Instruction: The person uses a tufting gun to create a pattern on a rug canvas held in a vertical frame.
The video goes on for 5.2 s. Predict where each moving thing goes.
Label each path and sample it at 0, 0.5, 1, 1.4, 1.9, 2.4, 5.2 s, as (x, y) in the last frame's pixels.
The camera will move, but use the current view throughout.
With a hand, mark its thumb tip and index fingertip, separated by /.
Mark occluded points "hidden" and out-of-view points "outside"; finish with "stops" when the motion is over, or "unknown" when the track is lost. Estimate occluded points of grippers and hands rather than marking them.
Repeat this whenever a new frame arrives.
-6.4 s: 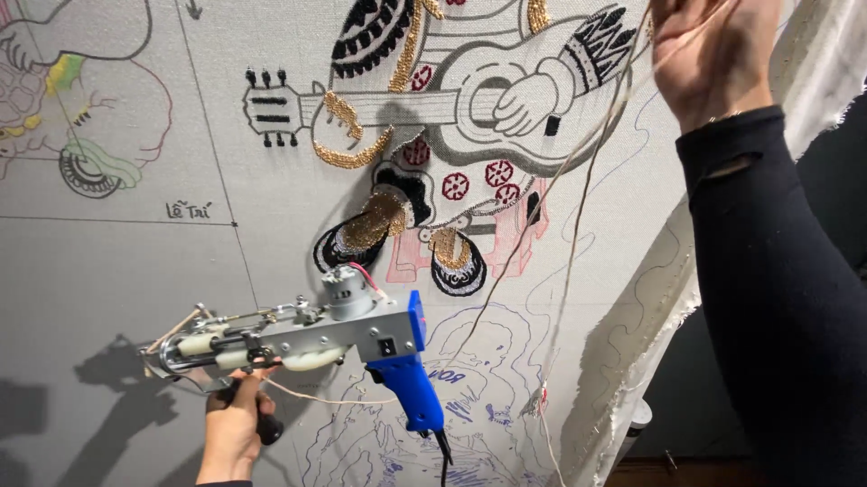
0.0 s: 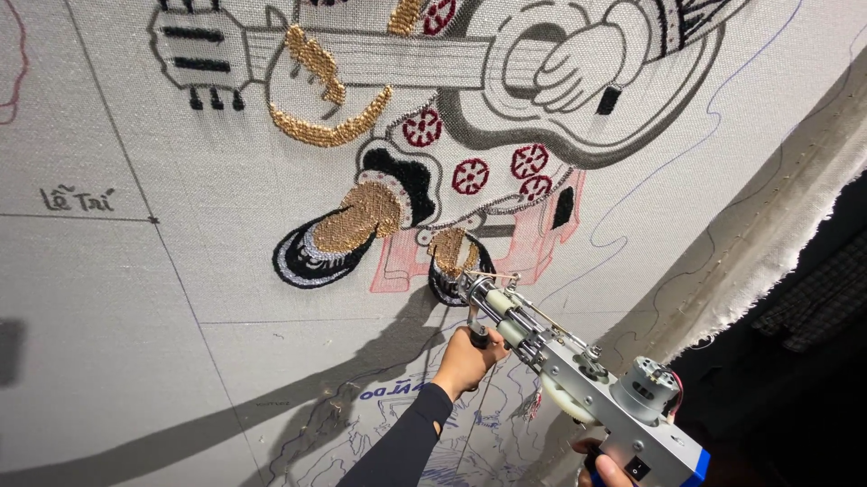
grey and blue tufting gun: (585, 388) (584, 386) (569, 373) (520, 364) (521, 361) (525, 357) (572, 390)
left hand: (505, 350)/(499, 350) (508, 350)/(498, 344) (498, 338)/(492, 331) (470, 318)/(463, 312) (472, 314)/(466, 307) (479, 305)/(474, 296) (501, 349)/(493, 350)

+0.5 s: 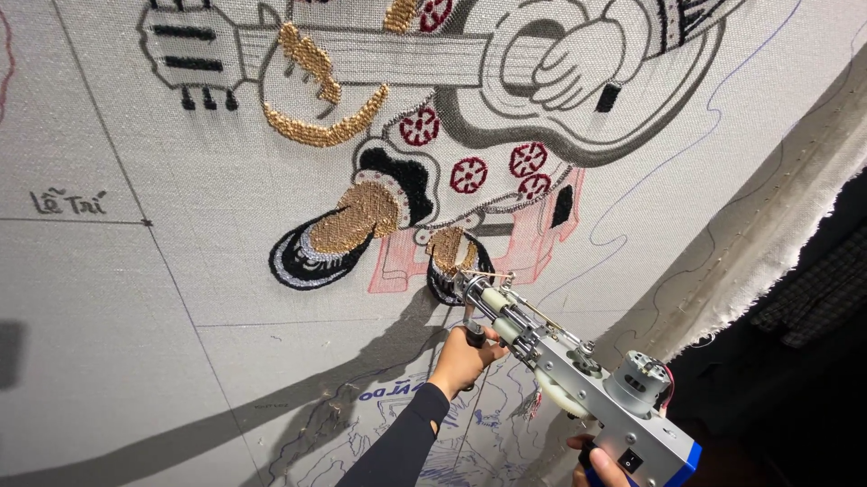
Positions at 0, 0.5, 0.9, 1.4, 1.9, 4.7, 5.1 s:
grey and blue tufting gun: (583, 386) (567, 373) (518, 365) (519, 362) (522, 357) (571, 390) (564, 388)
left hand: (505, 351)/(495, 345) (495, 338)/(490, 331) (467, 319)/(460, 313) (469, 314)/(463, 308) (476, 306)/(471, 296) (499, 350)/(491, 350) (496, 351)/(486, 350)

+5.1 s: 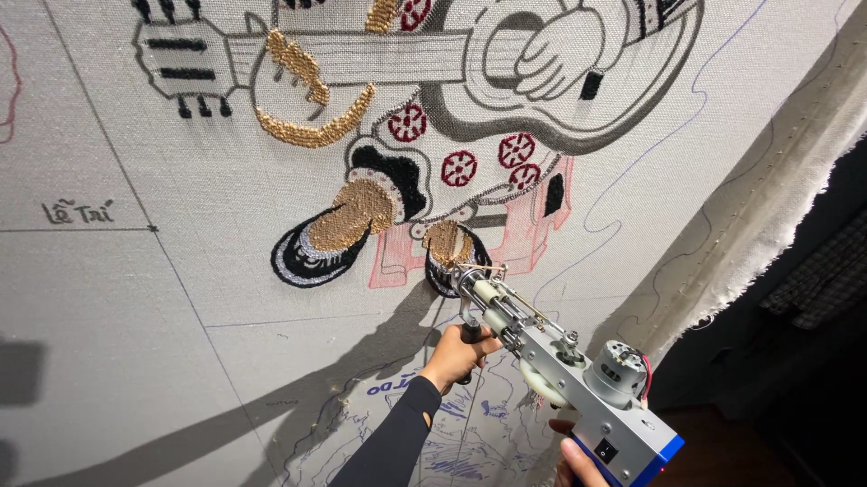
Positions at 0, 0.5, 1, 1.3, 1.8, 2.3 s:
grey and blue tufting gun: (566, 379) (556, 371) (525, 368) (515, 368) (519, 360) (521, 355)
left hand: (498, 344)/(488, 343) (494, 338)/(486, 336) (477, 320)/(467, 320) (472, 317)/(464, 317) (475, 308)/(469, 311) (476, 305)/(464, 302)
right hand: (566, 440)/(584, 412) (552, 440)/(555, 423) (507, 419)/(532, 400) (497, 419)/(523, 404) (501, 414)/(520, 407) (503, 405)/(522, 402)

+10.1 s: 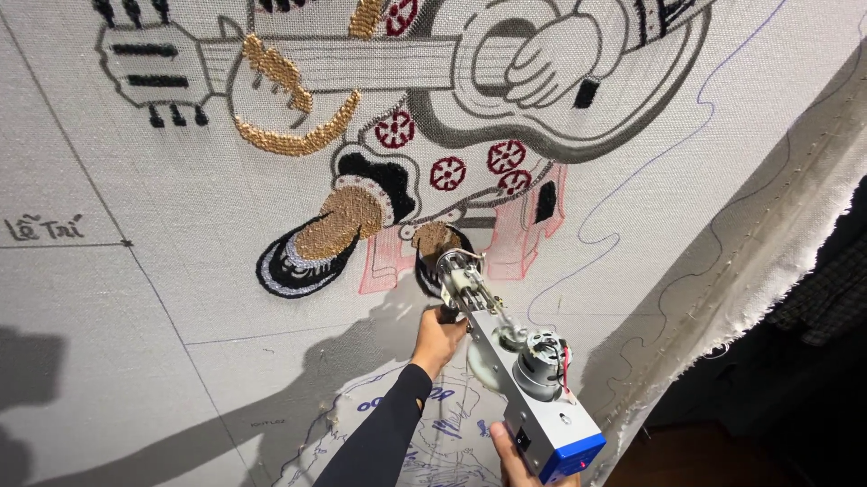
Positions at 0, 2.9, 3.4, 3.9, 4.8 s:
left hand: (466, 317)/(464, 318) (469, 326)/(464, 335) (468, 321)/(464, 328) (467, 316)/(462, 316) (473, 301)/(462, 294)

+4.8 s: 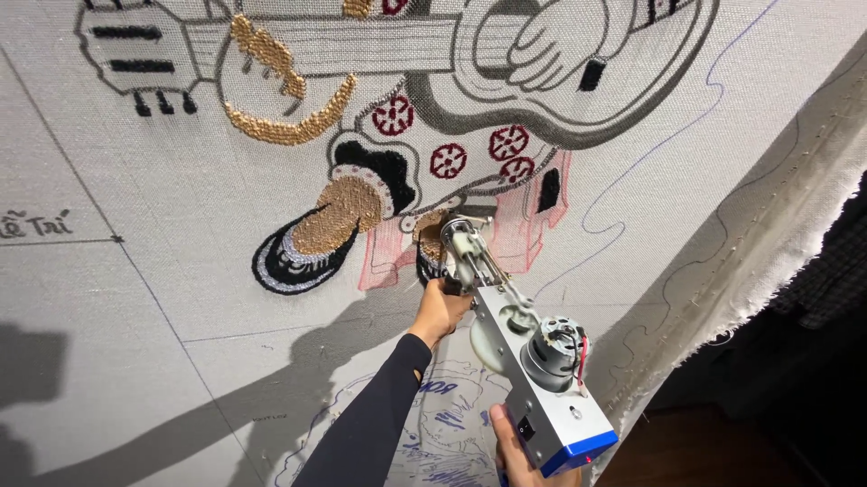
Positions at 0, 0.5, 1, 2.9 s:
grey and blue tufting gun: (518, 349) (579, 386) (616, 421) outside
left hand: (472, 295)/(460, 287) (504, 331)/(499, 334) (521, 371)/(510, 370) outside

